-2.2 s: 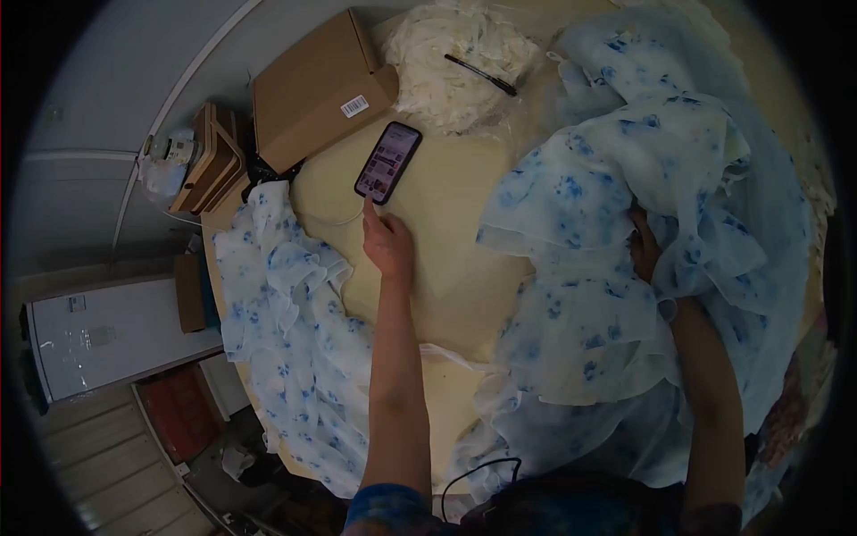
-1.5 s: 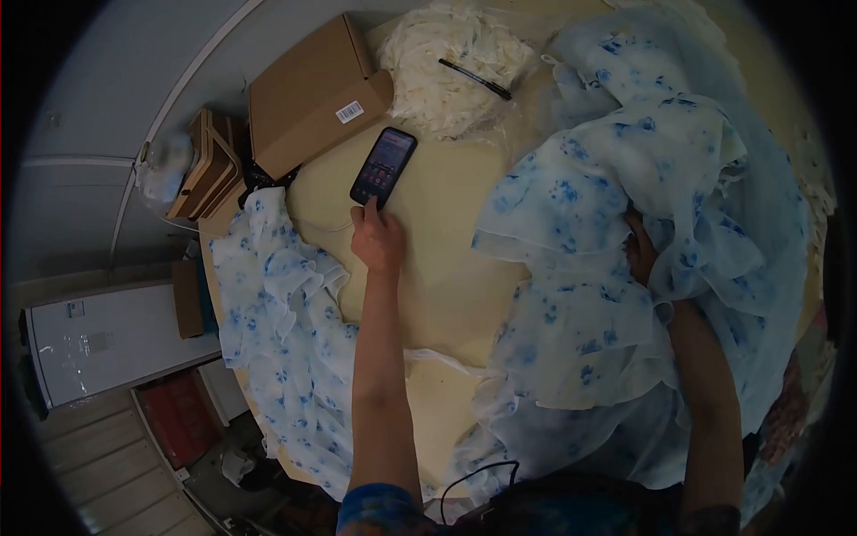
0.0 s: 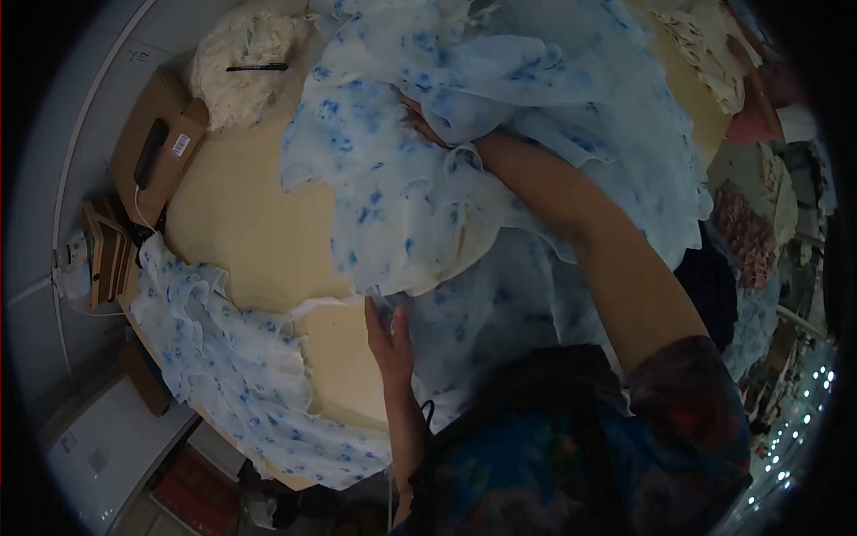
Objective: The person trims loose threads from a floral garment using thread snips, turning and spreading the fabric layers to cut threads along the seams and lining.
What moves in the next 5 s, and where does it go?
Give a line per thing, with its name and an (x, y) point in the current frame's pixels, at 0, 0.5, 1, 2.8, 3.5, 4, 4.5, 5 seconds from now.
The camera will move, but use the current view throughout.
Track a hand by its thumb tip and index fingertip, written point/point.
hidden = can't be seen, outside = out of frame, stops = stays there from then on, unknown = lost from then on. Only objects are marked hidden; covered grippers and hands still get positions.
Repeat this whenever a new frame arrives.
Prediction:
blue floral dress with cream lining: (489, 161) (494, 214) (515, 212) (599, 221) (584, 237) (616, 240) (632, 226) (644, 232)
metal thread snips: hidden (550, 19) hidden hidden (711, 286) (711, 279) (732, 177) (744, 233)
left hand: (389, 307)/(368, 295) (364, 344)/(372, 351) (379, 358)/(385, 344) (350, 424)/(343, 413) (508, 398)/(498, 387) (577, 388)/(574, 375) (552, 396)/(554, 386) (546, 423)/(537, 408)
right hand: (405, 126)/(385, 103) (545, 27)/(539, 28) unknown

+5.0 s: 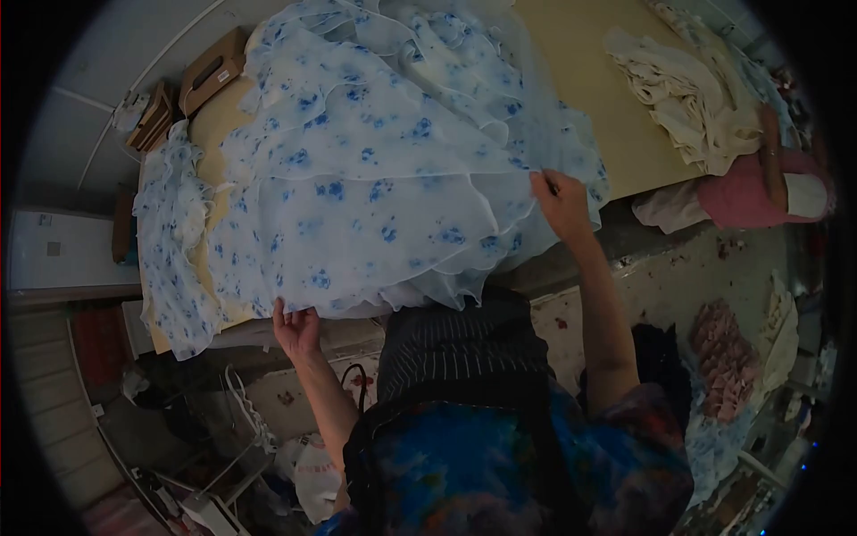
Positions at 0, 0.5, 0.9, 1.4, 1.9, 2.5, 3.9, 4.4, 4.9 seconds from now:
blue floral dress with cream lining: (395, 161) (401, 157) (391, 158) (391, 151) (391, 157) (422, 169) (426, 165) (433, 164) (422, 165)
metal thread snips: (550, 185) (528, 114) (500, 50) (532, 168) (503, 284) (547, 272) (531, 258) (539, 263) (526, 267)
left hand: (276, 304)/(278, 288) (271, 308)/(276, 287) (268, 311)/(272, 296) (274, 322)/(258, 313) (457, 287)/(468, 270) (477, 297)/(476, 292) (446, 266)/(447, 251) (506, 267)/(509, 254) (478, 247)/(476, 253)
right hand: (533, 175)/(538, 187) (481, 153)/(493, 141) (471, 54)/(466, 73) (516, 173)/(520, 173) (482, 293)/(486, 287) (524, 268)/(521, 278) (515, 256)/(519, 252) (522, 262)/(524, 260) (506, 265)/(504, 263)

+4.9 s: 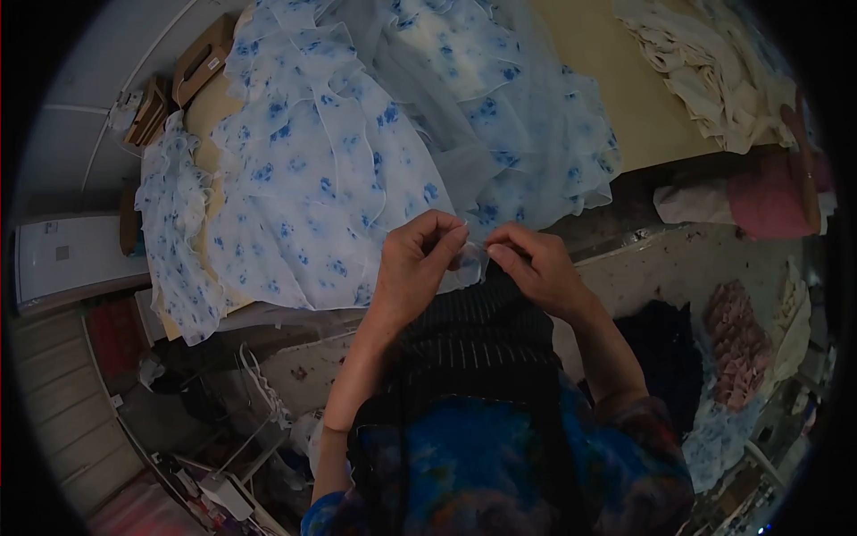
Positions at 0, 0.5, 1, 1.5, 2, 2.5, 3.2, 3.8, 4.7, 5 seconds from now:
blue floral dress with cream lining: (402, 141) (399, 146) (343, 175) (360, 178) (361, 177) (327, 181) (256, 222) (243, 232) (318, 149) (246, 164)
metal thread snips: (517, 252) (523, 225) (528, 199) (543, 193) (554, 190) (630, 146) (330, 256) (372, 222) (249, 210) (253, 75)
left hand: (461, 231)/(461, 236) (463, 238)/(466, 240) (413, 222)/(419, 214) (464, 278)/(489, 266) (478, 295)/(484, 293) (324, 279)/(329, 265) (274, 277)/(283, 261) (228, 333)/(237, 323) (230, 330)/(227, 329) (223, 265)/(206, 258)
right hand: (493, 250)/(493, 247) (482, 254)/(486, 248) (494, 205)/(490, 206) (514, 191)/(508, 192) (525, 186)/(518, 187) (606, 141)/(602, 142) (328, 265)/(317, 260) (374, 233)/(368, 226) (252, 206)/(242, 200) (239, 85)/(251, 82)

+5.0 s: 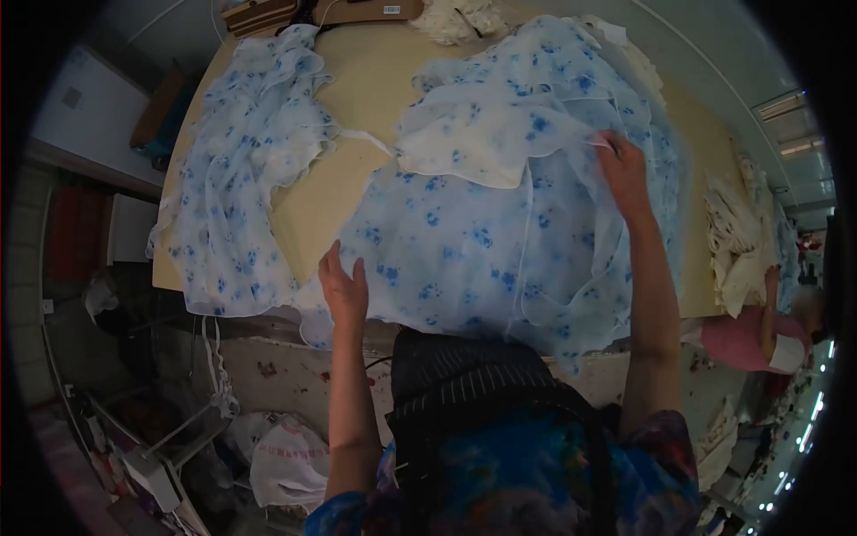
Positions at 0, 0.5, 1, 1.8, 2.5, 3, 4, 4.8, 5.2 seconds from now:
blue floral dress with cream lining: (516, 194) (580, 161) (593, 165) (581, 197) (585, 153) (550, 155) (589, 183) (623, 185) (636, 183)
metal thread snips: (615, 150) (778, 191) (642, 176) (618, 294) (640, 89) (652, 137) (662, 248) (653, 247) (680, 262)
left hand: (359, 262)/(337, 241) (482, 139)/(486, 122) (500, 115)/(513, 128) (439, 126)/(430, 135) (476, 82)/(488, 85) (476, 183)/(467, 190) (486, 150)/(496, 157) (622, 220)/(616, 205) (573, 165)/(580, 155)
right hand: (596, 140)/(591, 140) (760, 175)/(751, 169) (627, 167)/(622, 166) (601, 296)/(600, 287) (631, 80)/(637, 77) (595, 111)/(601, 95) (655, 232)/(657, 230) (644, 230)/(651, 226) (674, 240)/(682, 238)

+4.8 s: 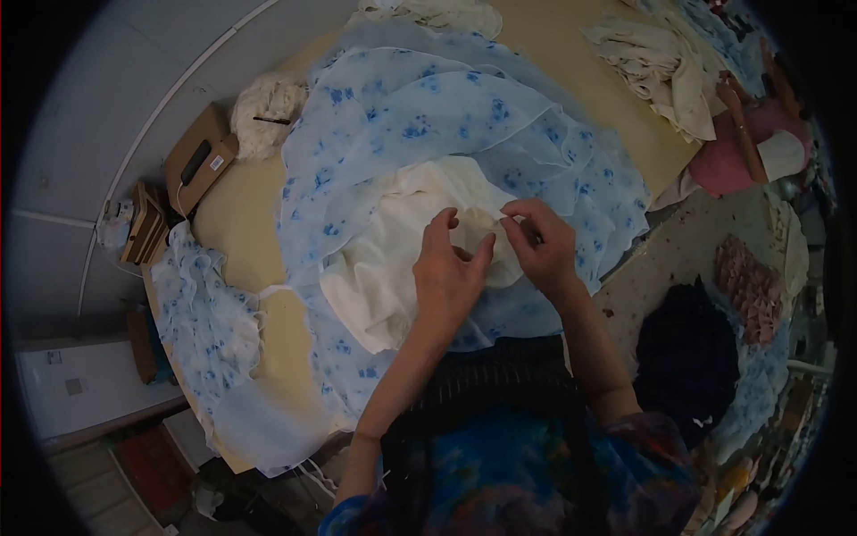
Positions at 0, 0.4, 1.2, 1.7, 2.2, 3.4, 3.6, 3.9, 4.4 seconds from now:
blue floral dress with cream lining: (449, 201) (445, 204) (412, 205) (381, 214) (358, 230) (349, 255) (349, 256) (353, 259) (330, 281)
metal thread snips: (530, 233) (567, 233) (476, 237) (519, 112) (372, 216) (481, 41) (484, 44) (492, 49) (337, 353)
left hand: (476, 235)/(460, 224) (373, 249)/(367, 240) (374, 263)/(373, 261) (312, 280)/(310, 274) (332, 293)/(327, 284) (300, 344)/(292, 354) (301, 353)/(291, 362) (295, 355)/(284, 353) (317, 354)/(299, 351)
right hand: (506, 225)/(510, 215) (546, 210)/(550, 204) (445, 236)/(439, 223) (488, 124)/(481, 115) (344, 235)/(337, 228) (448, 48)/(444, 52) (452, 52)/(448, 55) (461, 54)/(455, 54) (328, 350)/(304, 339)

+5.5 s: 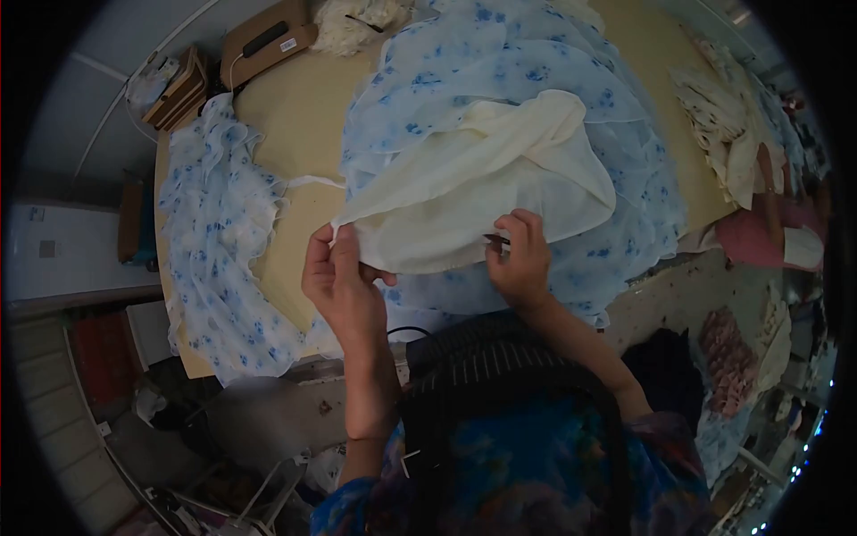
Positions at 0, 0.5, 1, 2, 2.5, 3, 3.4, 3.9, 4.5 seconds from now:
blue floral dress with cream lining: (502, 167) (520, 169) (521, 163) (549, 162) (521, 160) (503, 159) (491, 156) (506, 136) (485, 118)
metal thread snips: (497, 240) (585, 235) (608, 188) hidden hidden hidden (578, 7) (529, 52) (447, 142)
left hand: (341, 224)/(352, 220) (293, 229)/(301, 228) (398, 230)/(390, 216) (293, 64)/(291, 40) unknown
right hand: (491, 238)/(501, 219) (572, 225)/(575, 216) (581, 180)/(586, 163) (670, 3)/(658, 4) unknown

